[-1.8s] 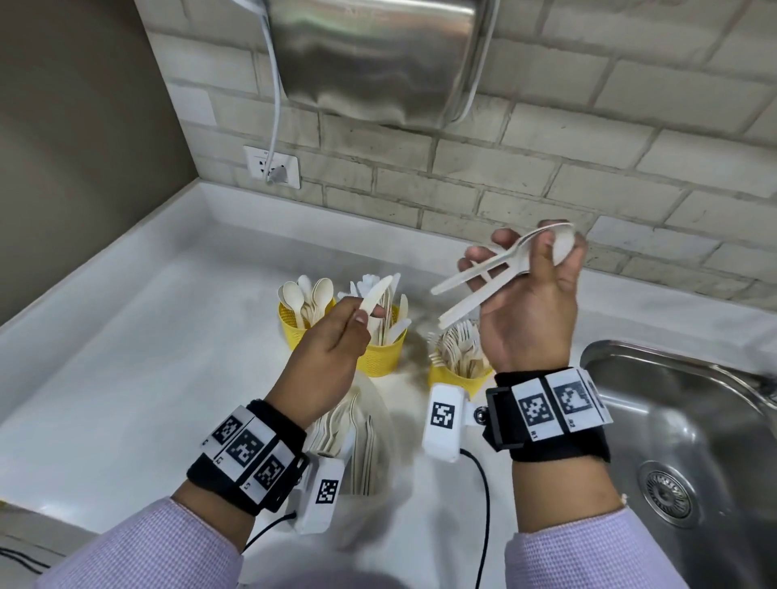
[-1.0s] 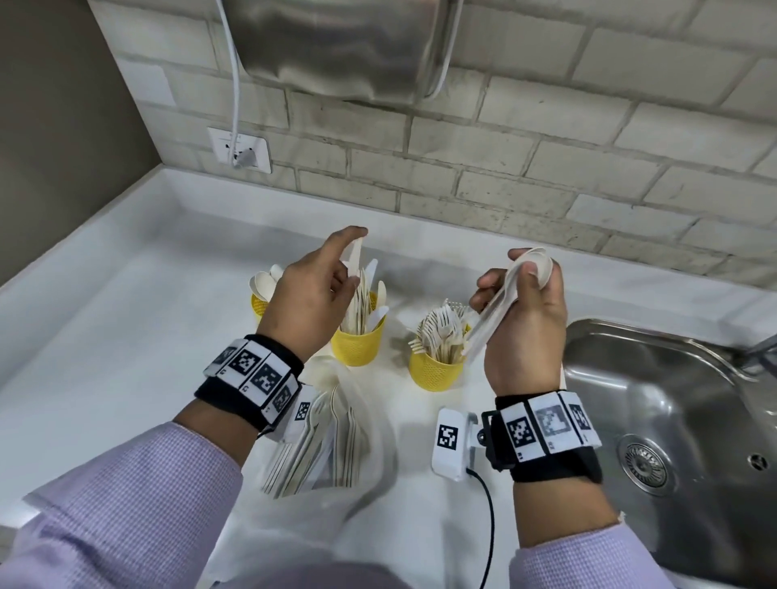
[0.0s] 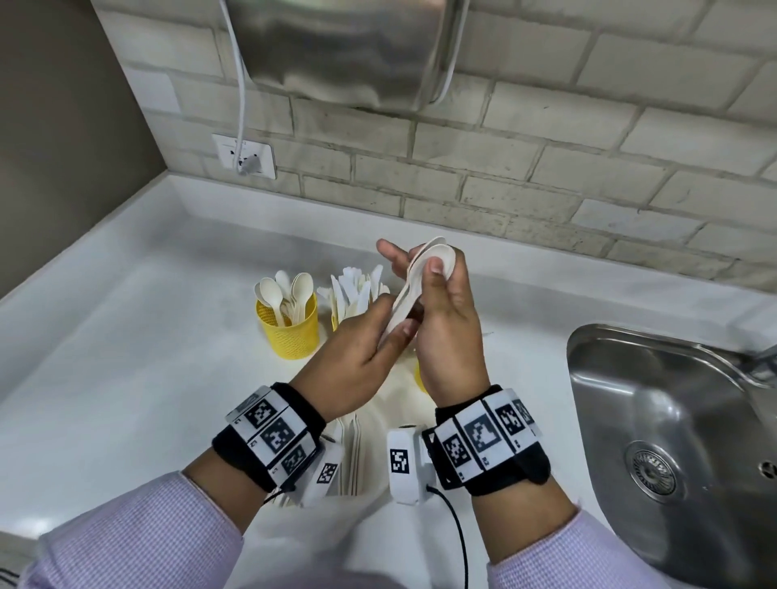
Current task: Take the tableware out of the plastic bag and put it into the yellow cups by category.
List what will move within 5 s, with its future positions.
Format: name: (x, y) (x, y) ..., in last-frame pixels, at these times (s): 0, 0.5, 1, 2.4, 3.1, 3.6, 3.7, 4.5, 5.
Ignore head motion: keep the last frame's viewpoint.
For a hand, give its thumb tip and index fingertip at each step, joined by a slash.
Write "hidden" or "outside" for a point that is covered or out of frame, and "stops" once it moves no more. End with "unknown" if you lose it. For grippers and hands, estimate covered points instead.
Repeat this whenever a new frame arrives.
clear plastic bag: (358, 455) (358, 455) (358, 455) (358, 455) (358, 455) (358, 455) (358, 455) (344, 437) (338, 431)
bunch of mixed white plastic cutlery: (346, 455) (346, 455) (346, 455) (346, 455) (346, 455) (346, 455) (346, 455) (346, 455) (335, 428)
few white plastic spoons: (415, 284) (376, 285) (309, 267) hidden hidden hidden hidden hidden hidden
yellow cup of spoons: (290, 332) (290, 332) (290, 332) (285, 336) (282, 333) (276, 333) (273, 335) (261, 338) (261, 338)
yellow cup of knives: (344, 322) (344, 322) (344, 322) (335, 342) (346, 344) (352, 346) (351, 347) (362, 349) (362, 349)
left hand: (409, 323)/(414, 323) (360, 321)/(348, 328) (261, 283)/(282, 280) (275, 339)/(277, 322) (273, 328)/(274, 324) (269, 325)/(269, 322) (266, 325)/(267, 322) (292, 475)/(284, 467) (339, 464)/(306, 426)
right hand: (433, 257)/(410, 261) (369, 263)/(381, 259) (313, 239)/(321, 231) (353, 336)/(355, 322) (358, 355)/(347, 339) (363, 351)/(353, 343) (362, 348)/(353, 340) (349, 456)/(350, 447) (346, 453)/(347, 448)

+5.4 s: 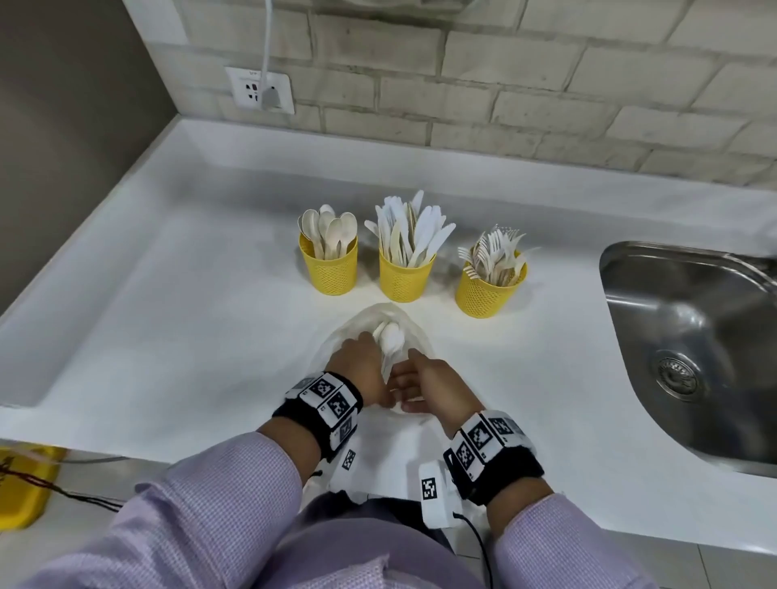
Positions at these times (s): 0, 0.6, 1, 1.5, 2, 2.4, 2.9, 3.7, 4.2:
clear plastic bag: (380, 355) (397, 367) (398, 364) (403, 366) (407, 377) (414, 359) hidden hidden hidden
bunch of mixed white plastic cutlery: (388, 346) (393, 357) (387, 347) (353, 316) (346, 291) (348, 282) (373, 286) (386, 286) (378, 283)
left hand: (392, 400)/(367, 352) (377, 392)/(375, 371) (387, 384)/(393, 366) (384, 338)/(379, 341) (377, 297)/(374, 297) (383, 286)/(381, 270) (409, 290)/(421, 261) (410, 270)/(420, 270) (421, 280)/(419, 267)
right hand: (409, 352)/(390, 377) (425, 349)/(413, 333) (440, 344)/(431, 339) (462, 352)/(450, 353) (420, 376)/(415, 367) (425, 378)/(430, 333) (384, 341)/(374, 321) (408, 298)/(379, 289) (396, 294)/(380, 296)

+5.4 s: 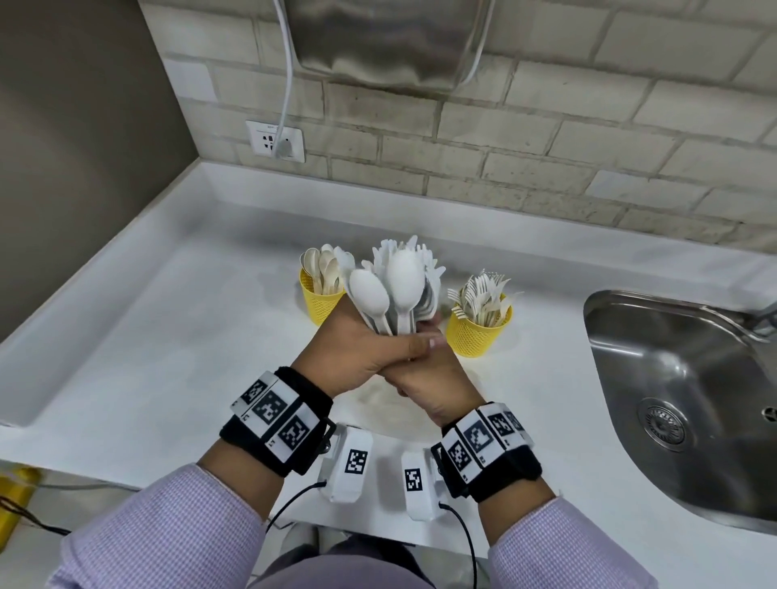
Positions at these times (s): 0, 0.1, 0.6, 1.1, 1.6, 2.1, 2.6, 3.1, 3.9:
bunch of mixed white plastic cutlery: (395, 304) (394, 295) (383, 286) (401, 305) (411, 314) (386, 306) (338, 293) (323, 258) (327, 250)
left hand: (431, 341)/(425, 312) (432, 327)/(420, 291) (421, 294)/(409, 276) (442, 338)/(437, 311) (449, 326)/(437, 325) (422, 325)/(416, 331) (362, 307)/(364, 294) (356, 274)/(356, 272) (354, 265)/(350, 269)
right hand: (369, 358)/(367, 343) (379, 344)/(376, 320) (383, 365)/(378, 324) (417, 317)/(397, 297) (422, 315)/(410, 304) (436, 292)/(421, 280) (376, 285)/(369, 266) (356, 252)/(365, 247) (358, 240)/(364, 230)

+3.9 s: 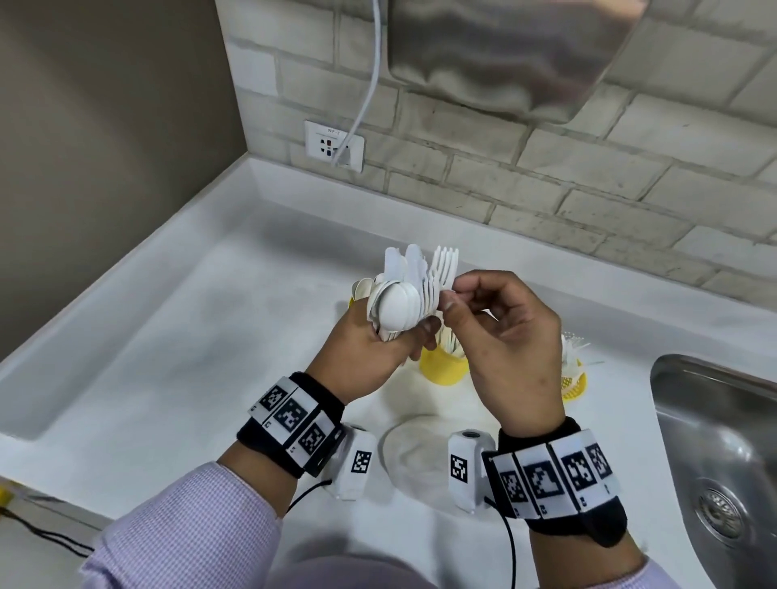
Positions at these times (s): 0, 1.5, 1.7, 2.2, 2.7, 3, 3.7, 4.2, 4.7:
bunch of mixed white plastic cutlery: (403, 301) (402, 313) (404, 313) (402, 306) (401, 312) (401, 311) (414, 319) stops
bunch of white plastic forks: hidden (508, 256) (521, 255) (514, 287) (508, 278) (600, 253) (518, 290) (495, 274) (624, 261)
left hand: (429, 321)/(424, 325) (439, 331)/(456, 341) (439, 331)/(452, 340) (441, 324)/(445, 340) (445, 324)/(448, 341) (444, 326)/(441, 342) (454, 338)/(454, 347) (452, 338)/(462, 350) (449, 339)/(470, 346)
right hand: (445, 298)/(455, 288) (531, 246)/(519, 246) (528, 247)/(484, 248) (522, 249)/(489, 249) (507, 249)/(461, 256) (592, 218)/(557, 225) (481, 275)/(483, 289) (479, 265)/(480, 289) (638, 229)/(632, 226)

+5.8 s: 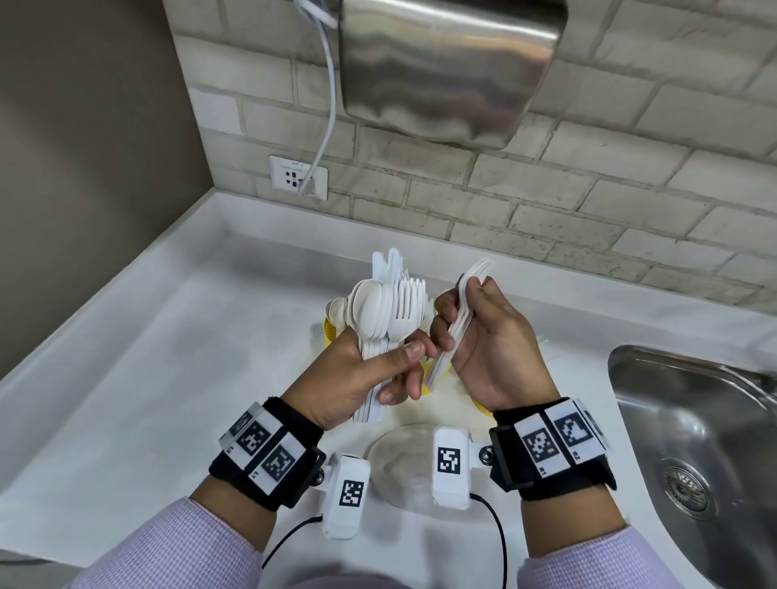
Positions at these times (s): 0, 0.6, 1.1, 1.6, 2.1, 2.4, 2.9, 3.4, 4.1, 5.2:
bunch of mixed white plastic cutlery: (381, 328) (380, 325) (370, 319) (373, 322) (385, 324) (388, 326) (390, 329) (374, 318) (377, 338) (363, 383)
bunch of white plastic forks: (461, 316) (480, 309) (453, 307) (530, 281) (470, 307) (484, 302) (489, 294) (537, 275) (519, 325) (458, 395)
left hand: (419, 344)/(431, 352) (416, 330)/(428, 336) (406, 322)/(415, 332) (407, 333)/(425, 338) (420, 340)/(427, 348) (421, 340)/(438, 342) (425, 344)/(438, 353) (414, 327)/(425, 333) (424, 347)/(426, 361) (411, 373)/(441, 370)
right hand: (467, 279)/(466, 300) (441, 294)/(440, 303) (433, 289)/(439, 306) (552, 249)/(537, 244) (430, 289)/(413, 305) (444, 283)/(452, 314) (461, 265)/(467, 283) (484, 244)/(512, 243) (492, 290)/(500, 323) (403, 362)/(414, 397)

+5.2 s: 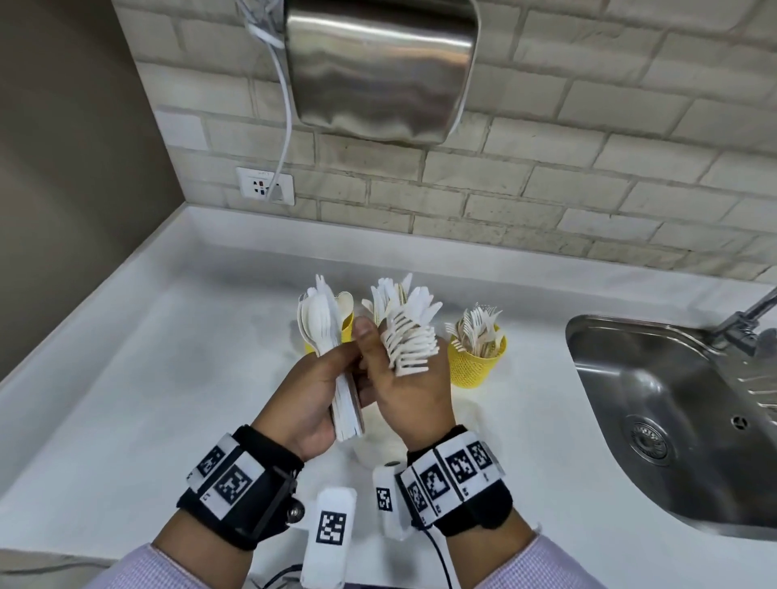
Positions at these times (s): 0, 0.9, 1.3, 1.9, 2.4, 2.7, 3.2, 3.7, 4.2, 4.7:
bunch of mixed white plastic cutlery: (329, 346) (340, 344) (348, 334) (368, 327) (381, 327) (376, 332) (365, 338) stops
bunch of white plastic forks: (408, 344) (550, 333) (505, 334) hidden hidden hidden hidden hidden hidden hidden
white plastic knife: hidden hidden hidden hidden hidden (405, 294) (400, 312) (424, 308) (432, 327) (439, 319)
left hand: (369, 333)/(396, 330) (377, 340)/(386, 353) (384, 332)/(392, 346) (404, 329)/(388, 349) (400, 351)/(408, 337) (396, 362)/(402, 351) (386, 322)/(401, 322) (387, 328)/(407, 327) (384, 325)/(398, 327) (384, 326)/(398, 331)
right hand: (360, 322)/(372, 350) (534, 311)/(529, 324) (490, 320)/(498, 339) (482, 303)/(509, 278) (467, 292)/(466, 274) (394, 295)/(387, 311) (402, 291)/(394, 316) (445, 278)/(430, 280) (406, 302)/(401, 308) (411, 295)/(408, 307)

